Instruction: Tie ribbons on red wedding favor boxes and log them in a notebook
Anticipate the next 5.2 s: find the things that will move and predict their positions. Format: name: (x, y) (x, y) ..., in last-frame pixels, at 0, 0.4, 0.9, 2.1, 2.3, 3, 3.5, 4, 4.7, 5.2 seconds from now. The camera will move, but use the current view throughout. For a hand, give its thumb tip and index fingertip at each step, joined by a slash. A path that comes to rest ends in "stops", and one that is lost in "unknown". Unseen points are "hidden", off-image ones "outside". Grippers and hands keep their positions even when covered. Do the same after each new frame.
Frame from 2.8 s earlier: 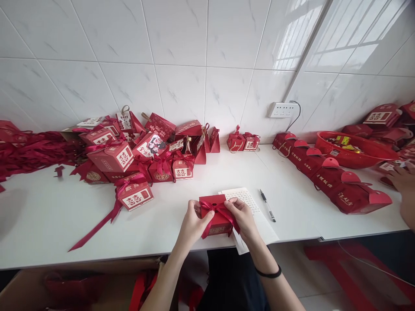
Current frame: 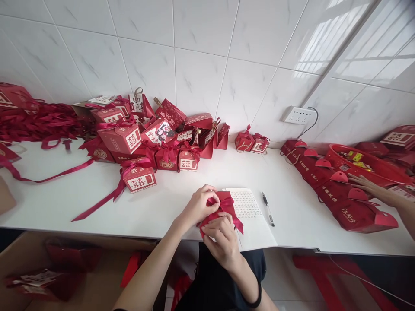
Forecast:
left hand: (218, 203)/(219, 205) (218, 203)/(219, 205) (213, 193)/(205, 198) (207, 195)/(208, 203) (207, 196)/(208, 203) (212, 189)/(205, 200) (206, 194)/(207, 202) stops
right hand: (206, 229)/(204, 233) (201, 234)/(199, 235) (231, 193)/(234, 205) (231, 196)/(232, 208) (232, 196)/(233, 208) (229, 196)/(232, 210) (229, 198)/(231, 210) (229, 198)/(231, 210) (232, 198)/(233, 210) (230, 213)/(235, 211)

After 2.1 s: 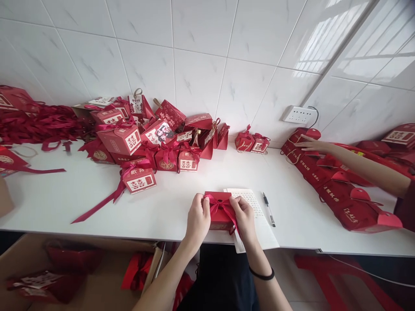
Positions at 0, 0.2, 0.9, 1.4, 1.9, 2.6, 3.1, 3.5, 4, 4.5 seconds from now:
right hand: (231, 198)/(233, 210) (233, 198)/(234, 210) (230, 198)/(232, 211) (229, 199)/(231, 212) (230, 199)/(231, 212) (232, 199)/(234, 211) (231, 214)/(235, 212) (234, 223)/(236, 213) (235, 203)/(239, 214) (231, 200)/(235, 212)

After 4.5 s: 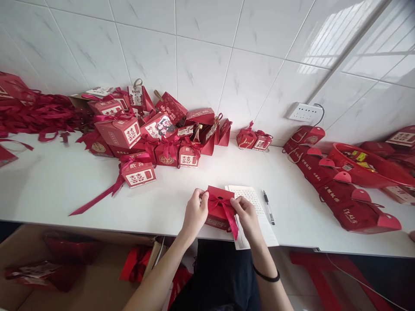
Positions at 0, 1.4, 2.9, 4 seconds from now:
red favor box with ribbon bow and rounded flaps: (220, 208) (233, 215) (135, 251) outside
left hand: (207, 192)/(206, 200) (231, 246)/(246, 257) (84, 256)/(134, 246) outside
right hand: (231, 197)/(235, 209) (235, 237)/(274, 198) (198, 229)/(195, 220) (198, 235)/(198, 221)

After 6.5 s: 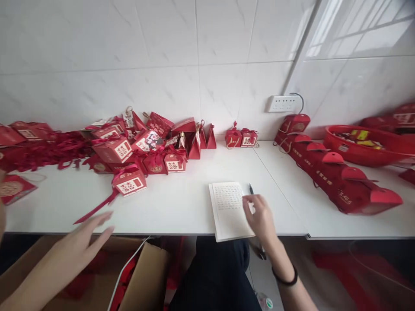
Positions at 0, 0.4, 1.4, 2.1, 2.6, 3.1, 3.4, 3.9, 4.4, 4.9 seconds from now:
black and clear pen: (252, 192) (254, 199) (252, 193) (250, 192) (253, 192) (243, 197) (241, 198) stops
left hand: (125, 215)/(130, 206) (244, 190)/(241, 189) (241, 200)/(240, 196) (243, 203)/(241, 196) (243, 203)/(240, 195) (237, 203)/(239, 198) (222, 185)/(223, 186) (221, 191)/(222, 192) (216, 184)/(219, 183) (180, 164)/(165, 160)
right hand: (244, 203)/(241, 203) (255, 196)/(252, 188) (243, 197)/(249, 204) (245, 202)/(252, 206) (249, 200)/(255, 207) (243, 194)/(245, 195) unknown

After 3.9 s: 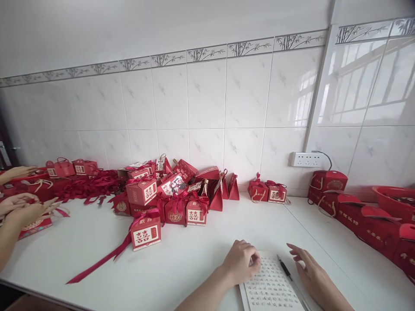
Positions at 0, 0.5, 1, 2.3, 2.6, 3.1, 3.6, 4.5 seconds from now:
red favor box with double-happiness label and ribbon: (196, 212) (196, 212) (196, 211) (233, 217) (239, 219) (242, 223) stops
left hand: (258, 262)/(260, 265) (250, 249)/(253, 248) (205, 212)/(189, 205) (238, 228)/(220, 207) (239, 233)/(225, 208) (231, 218)/(230, 219) (237, 225)/(231, 228) (238, 225)/(233, 232)
right hand: (295, 261)/(285, 248) (279, 234)/(274, 235) (280, 237)/(275, 238) (251, 237)/(258, 212) (241, 235)/(253, 205) (249, 245)/(254, 208) (254, 240)/(256, 207) (257, 236)/(254, 208)

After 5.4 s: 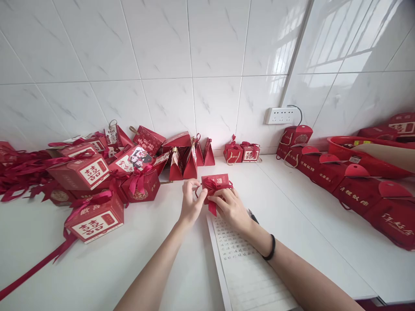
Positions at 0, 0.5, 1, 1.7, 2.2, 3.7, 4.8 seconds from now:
left hand: (205, 189)/(203, 186) (212, 186)/(210, 180) (208, 185)/(205, 175) (206, 188)/(203, 194) (203, 188)/(199, 194) (216, 193)/(202, 182) (214, 191)/(202, 182)
right hand: (214, 201)/(208, 198) (211, 213)/(202, 210) (223, 207)/(224, 188) (231, 180)/(231, 192) (229, 181)/(225, 190) (194, 222)/(198, 234) (195, 223)/(200, 237)

